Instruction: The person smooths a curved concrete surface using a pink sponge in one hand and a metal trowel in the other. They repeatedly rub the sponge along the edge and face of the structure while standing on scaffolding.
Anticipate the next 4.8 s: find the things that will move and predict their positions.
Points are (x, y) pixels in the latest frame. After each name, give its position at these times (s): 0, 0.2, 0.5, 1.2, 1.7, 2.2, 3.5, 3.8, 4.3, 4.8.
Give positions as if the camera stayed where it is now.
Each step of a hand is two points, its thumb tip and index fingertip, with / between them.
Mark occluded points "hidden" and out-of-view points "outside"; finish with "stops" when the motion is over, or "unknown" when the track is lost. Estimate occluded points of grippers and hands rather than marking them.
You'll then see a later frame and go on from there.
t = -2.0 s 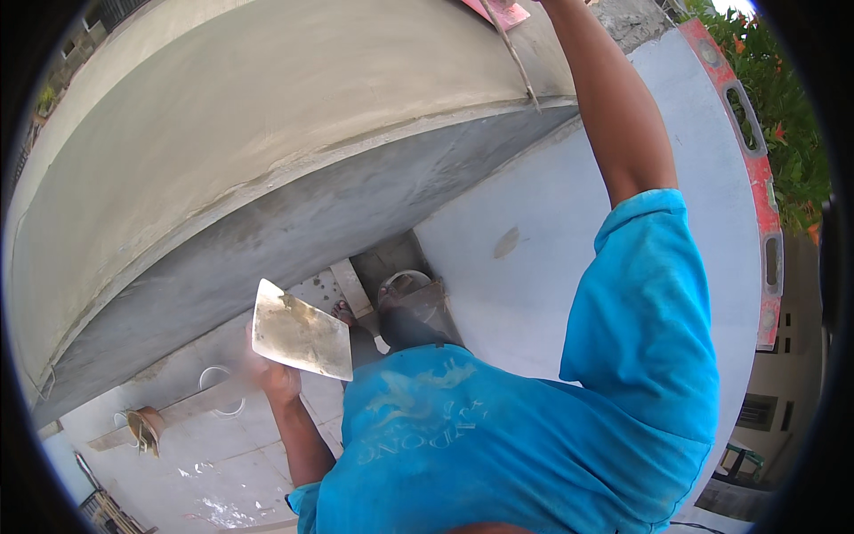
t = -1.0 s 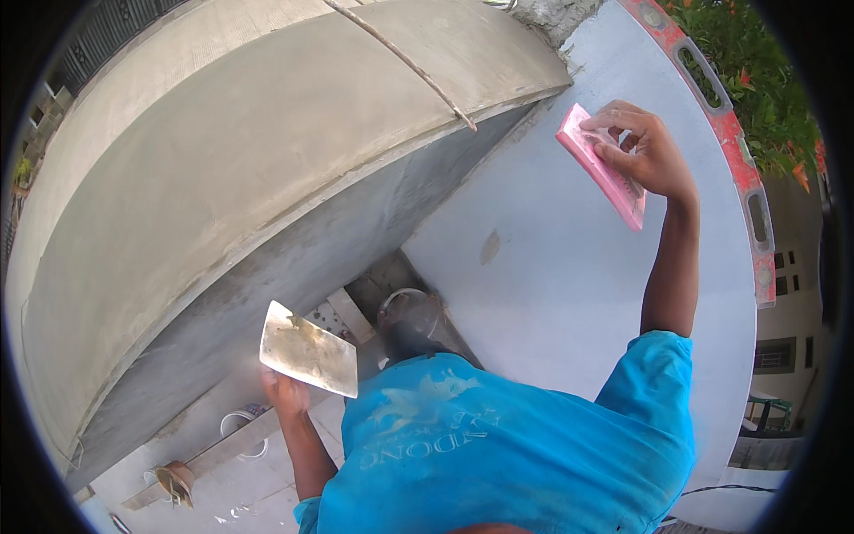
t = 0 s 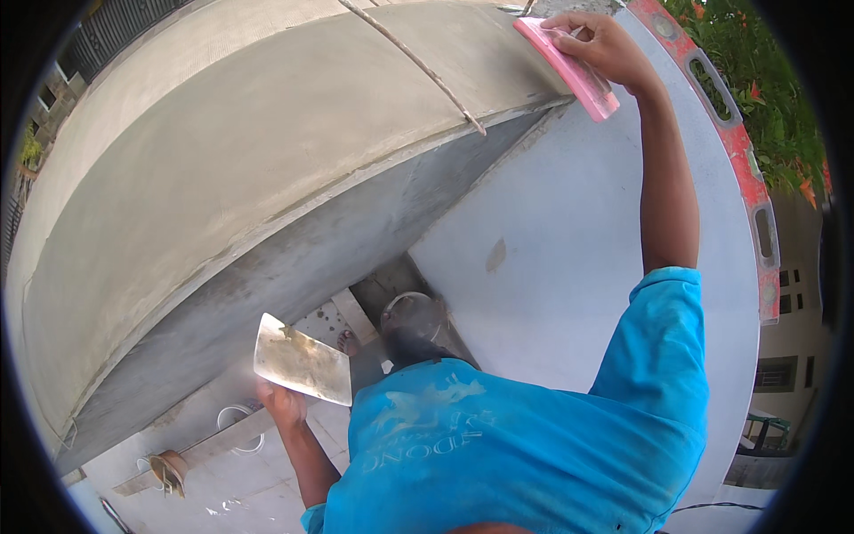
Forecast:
pink sponge float: (568, 67) (479, 27) (562, 123) (500, 65) (482, 37) (501, 28) (542, 73) (529, 57) (473, 95) (513, 102)
right hand: (550, 40)/(540, 28) (461, 2)/outside (539, 83)/(524, 71) (486, 34)/(475, 26) (473, 14)/(460, 10) (484, 0)/outside (536, 42)/(531, 34) (516, 25)/(508, 20) (485, 60)/(478, 52) (501, 64)/(491, 57)

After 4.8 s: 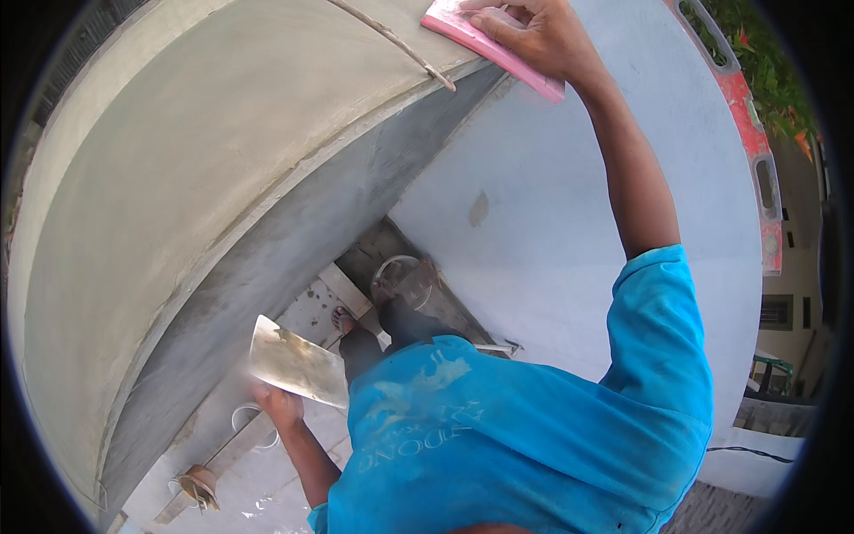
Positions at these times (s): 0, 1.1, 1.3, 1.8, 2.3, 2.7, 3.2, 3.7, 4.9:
pink sponge float: (494, 48) (527, 61) (433, 72) (477, 40) outside (449, 38) (408, 46) (421, 42) (405, 337)
metal trowel: (298, 363) (295, 363) (295, 360) (302, 365) (303, 366) (301, 362) (305, 361) (300, 357) (298, 342)
left hand: (268, 366)/(264, 347) (268, 365)/(261, 344) (269, 364)/(263, 343) (275, 367)/(267, 348) (276, 374)/(266, 354) (274, 369)/(268, 350) (276, 368)/(270, 347) (270, 362)/(263, 342) (269, 359)/(264, 308)
right hand: (477, 7)/(464, 1) (496, 26)/(486, 17) (446, 18)/(430, 8) (445, 12)/outside outside (419, 3)/outside (393, 28)/(370, 18) (409, 11)/(386, 3) (394, 319)/(370, 316)

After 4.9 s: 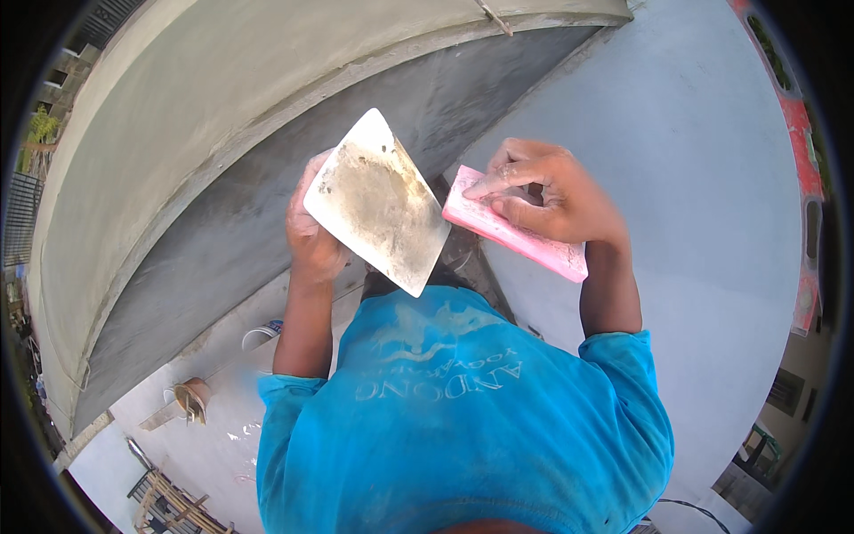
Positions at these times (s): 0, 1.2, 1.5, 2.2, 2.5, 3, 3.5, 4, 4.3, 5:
pink sponge float: (516, 227) outside outside outside outside (672, 99) (570, 154) (597, 155) (652, 121) outside
metal trowel: (378, 203) (364, 239) (367, 238) (364, 241) (365, 241) (431, 204) (471, 203) (506, 187) (592, 188) (661, 216)
left hand: (336, 209)/(345, 156) (324, 241)/(318, 213) (325, 241)/(322, 210) (323, 245)/(320, 215) (321, 250)/(318, 219) (371, 192)/(399, 143) (488, 143)/(529, 133) (525, 130)/(564, 141) (596, 143)/(618, 151) outside
right hand: (508, 202)/(481, 190) outside outside outside outside (712, 108)/(695, 62) (608, 165)/(584, 128) (612, 179)/(577, 150) (602, 231)/(593, 215) (674, 243)/(656, 199)

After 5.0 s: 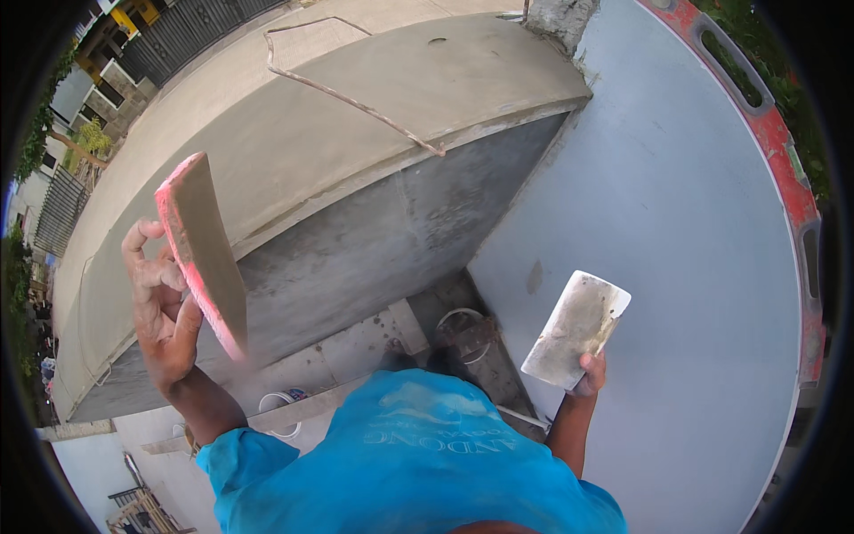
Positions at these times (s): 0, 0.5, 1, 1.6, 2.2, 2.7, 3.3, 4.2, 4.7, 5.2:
pink sponge float: (203, 254) (296, 92) (411, 56) (413, 46) (398, 45) (383, 55) (274, 130) (261, 179) (239, 135) (226, 141)
metal trowel: (576, 330) (546, 303) (553, 311) (533, 317) (510, 317) (504, 314) (502, 315) (504, 308) stops
left hand: (203, 274)/(191, 262) (264, 97)/(296, 70) (396, 47)/(421, 37) (405, 38)/(423, 27) (394, 36)/(410, 23) (368, 52)/(387, 38) (274, 113)/(292, 91) (246, 169)/(261, 138) (265, 92)/(269, 69) (234, 125)/(241, 100)
right hand: (584, 358)/(578, 312) (559, 326)/(549, 292) (564, 329)/(555, 299) (541, 330)/(535, 309) (520, 331)/(514, 310) (515, 329)/(508, 310) (513, 326)/(505, 307) (515, 320)/(506, 297) stops

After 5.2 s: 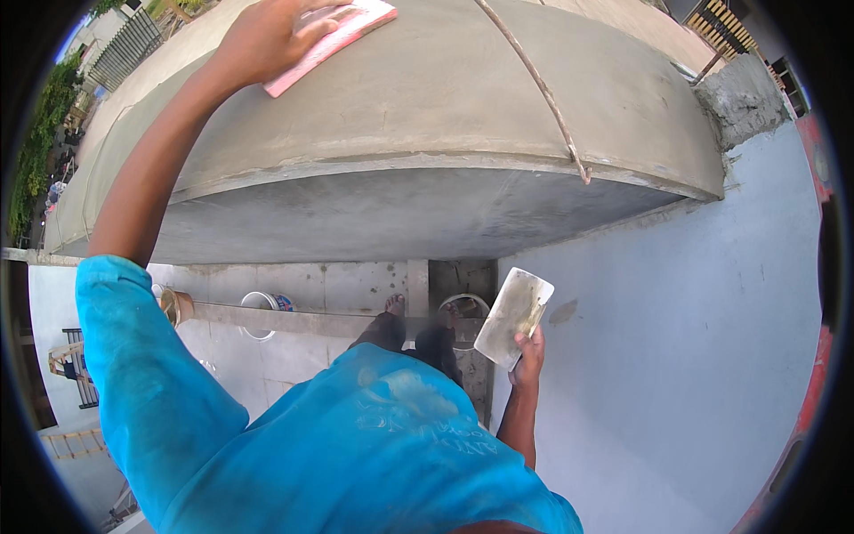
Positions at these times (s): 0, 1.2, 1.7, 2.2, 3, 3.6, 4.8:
pink sponge float: (328, 41) (252, 131) (243, 94) (362, 123) (381, 88) (472, 74) (264, 97)
metal trowel: (514, 318) (505, 302) (505, 308) (481, 311) (470, 287) (454, 266) (454, 278)
left hand: (344, 30)/(361, 9) (189, 150)/(212, 129) (220, 88)/(235, 46) (370, 108)/(398, 87) (366, 99)/(401, 93) (410, 88)/(426, 82) (259, 109)/(288, 102)
right hand: (518, 336)/(518, 310) (529, 322)/(511, 304) (516, 320)/(523, 311) (497, 324)/(506, 312) (480, 294)/(479, 273) (468, 274)/(467, 260) (464, 277)/(460, 269)

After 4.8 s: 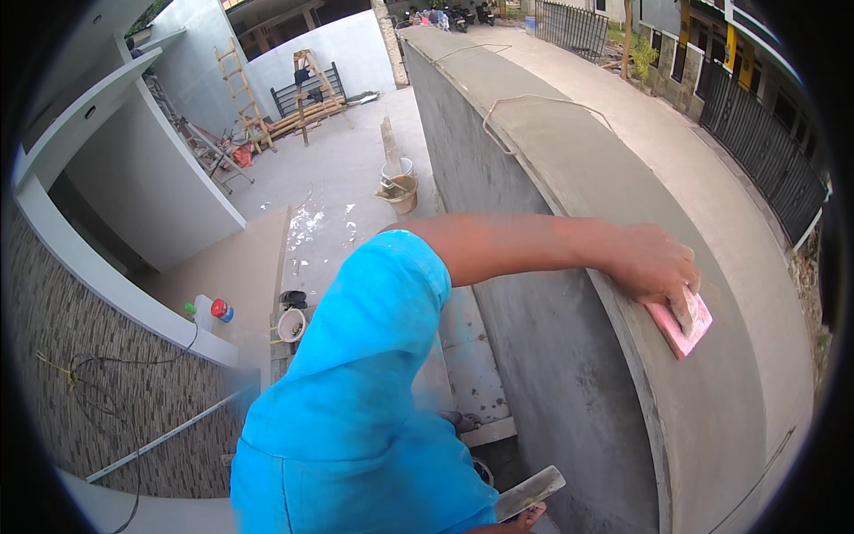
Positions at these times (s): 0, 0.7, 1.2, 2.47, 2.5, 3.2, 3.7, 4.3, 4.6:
pink sponge float: (677, 315) (726, 478) (676, 270) (750, 427) (749, 440) (735, 364) (719, 322) (726, 352) (697, 306)
metal trowel: (528, 494) (535, 476) (540, 462) (486, 515) (485, 516) (489, 511) stops
left hand: (667, 315)/(676, 340) (729, 482)/(734, 480) (664, 263)/(693, 274) (755, 422)/(766, 418) (751, 438)/(763, 438) (743, 369)/(755, 372) (726, 328)/(741, 332) (730, 330)/(740, 325) (711, 312)/(726, 315)
right hand: (532, 503)/(537, 496) (541, 485)/(549, 477) (542, 478)/(550, 467) (484, 517)/(499, 517) (482, 518)/(497, 518) (485, 514)/(501, 514) (485, 514)/(501, 513) stops

